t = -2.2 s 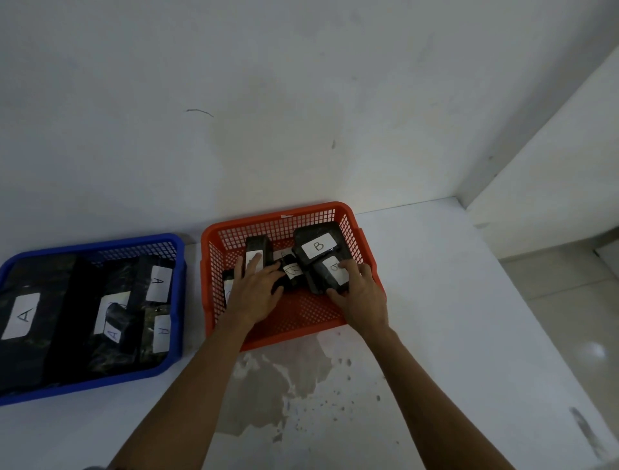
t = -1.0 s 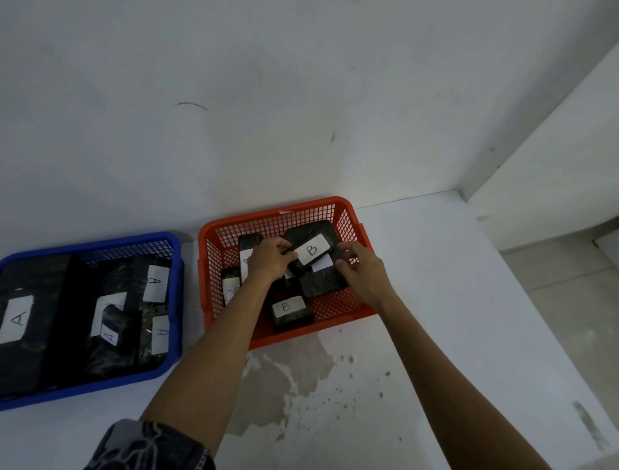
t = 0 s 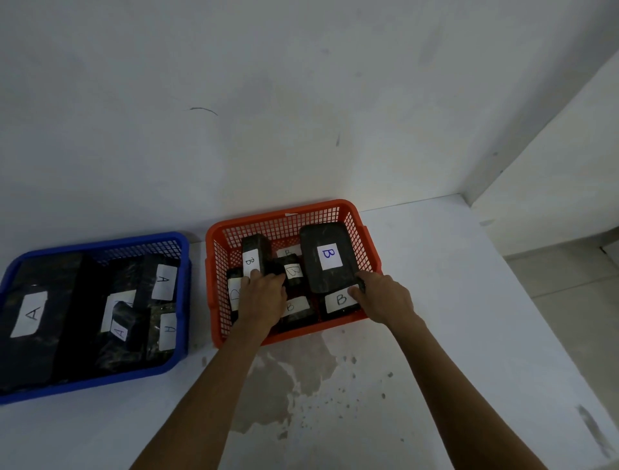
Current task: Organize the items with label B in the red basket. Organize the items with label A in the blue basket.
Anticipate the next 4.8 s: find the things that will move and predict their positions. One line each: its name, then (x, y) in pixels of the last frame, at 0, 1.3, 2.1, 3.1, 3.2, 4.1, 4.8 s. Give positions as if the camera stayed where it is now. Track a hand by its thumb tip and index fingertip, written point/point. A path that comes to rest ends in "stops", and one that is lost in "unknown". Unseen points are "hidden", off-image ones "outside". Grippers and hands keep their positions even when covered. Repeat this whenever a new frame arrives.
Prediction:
tiny black box labeled A: (125, 323) (121, 321) (79, 313) (124, 301) hidden hidden (83, 322)
medium black rectangular box labeled A: (159, 281) (159, 281) (159, 281) (159, 281) (159, 282) (93, 276) (59, 284)
slim olive-black packet labeled A: (163, 331) (163, 331) (158, 331) (183, 316) (180, 317) (154, 305) (148, 294)
left hand: (283, 285)/(283, 277) (115, 351)/(115, 335) (66, 319)/(62, 309) (125, 294)/(119, 287) (142, 293)/(132, 294) (92, 283)/(95, 282) (62, 294)/(65, 283)
right hand: (349, 289)/(357, 277) (221, 327)/(232, 312) (141, 333)/(155, 296) (191, 289)/(194, 286) (188, 292)/(190, 288) (155, 272)/(156, 277) (136, 262)/(137, 280)

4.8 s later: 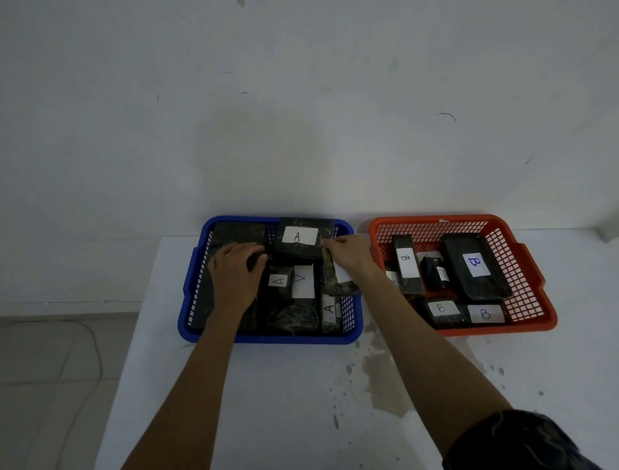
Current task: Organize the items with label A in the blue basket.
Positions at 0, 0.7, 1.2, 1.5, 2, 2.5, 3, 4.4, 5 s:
tiny black box labeled A: (279, 283) (279, 283) (279, 283) (280, 283) (280, 284) (287, 296) (326, 282) (289, 317) (269, 293)
slim olive-black packet labeled A: (339, 270) (338, 269) (340, 248) (336, 255) (331, 261) stops
left hand: (263, 257)/(260, 248) (273, 264)/(269, 255) (309, 261)/(307, 246) (296, 268)/(290, 255) (292, 292)/(283, 265) (291, 299)/(282, 276) (258, 279)/(254, 261) (283, 315)/(268, 284) (278, 280)/(273, 277)
right hand: (322, 240)/(326, 256) (321, 233)/(324, 253) (343, 233)/(344, 221) (335, 235)/(333, 229) (331, 250)/(333, 241) (313, 285)/(318, 271) (329, 277)/(342, 267) (344, 289)/(341, 276) (320, 300)/(318, 294)

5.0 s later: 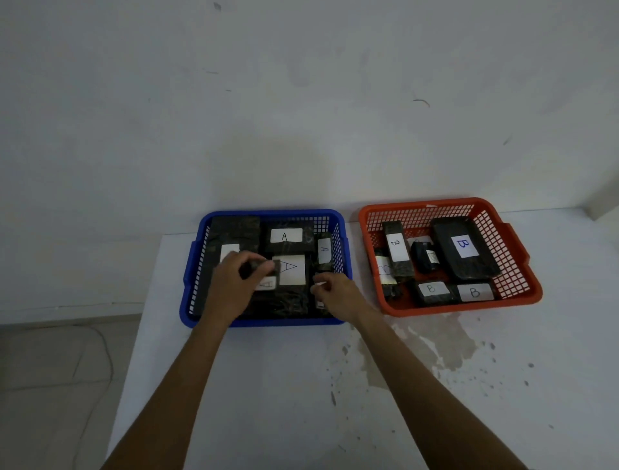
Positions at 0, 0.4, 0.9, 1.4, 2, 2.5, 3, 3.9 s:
tiny black box labeled A: (263, 277) (225, 280) hidden hidden hidden hidden (229, 277) (280, 282)
wide black box with large A label: (289, 282) (283, 283) (276, 268) (273, 259) (277, 252) (283, 262) (282, 281) (290, 278)
left hand: (271, 265)/(267, 264) (218, 261)/(207, 259) (269, 290)/(257, 263) (269, 282)/(258, 252) (269, 273)/(260, 240) (264, 279)/(251, 254) (251, 295)/(233, 253) (289, 295)/(283, 269)
right hand: (313, 284)/(312, 279) (288, 295)/(307, 285) (295, 269)/(303, 266) (335, 235)/(332, 244) (329, 244)/(323, 250) (297, 265)/(295, 269) (293, 288)/(301, 278) (313, 275)/(315, 264)

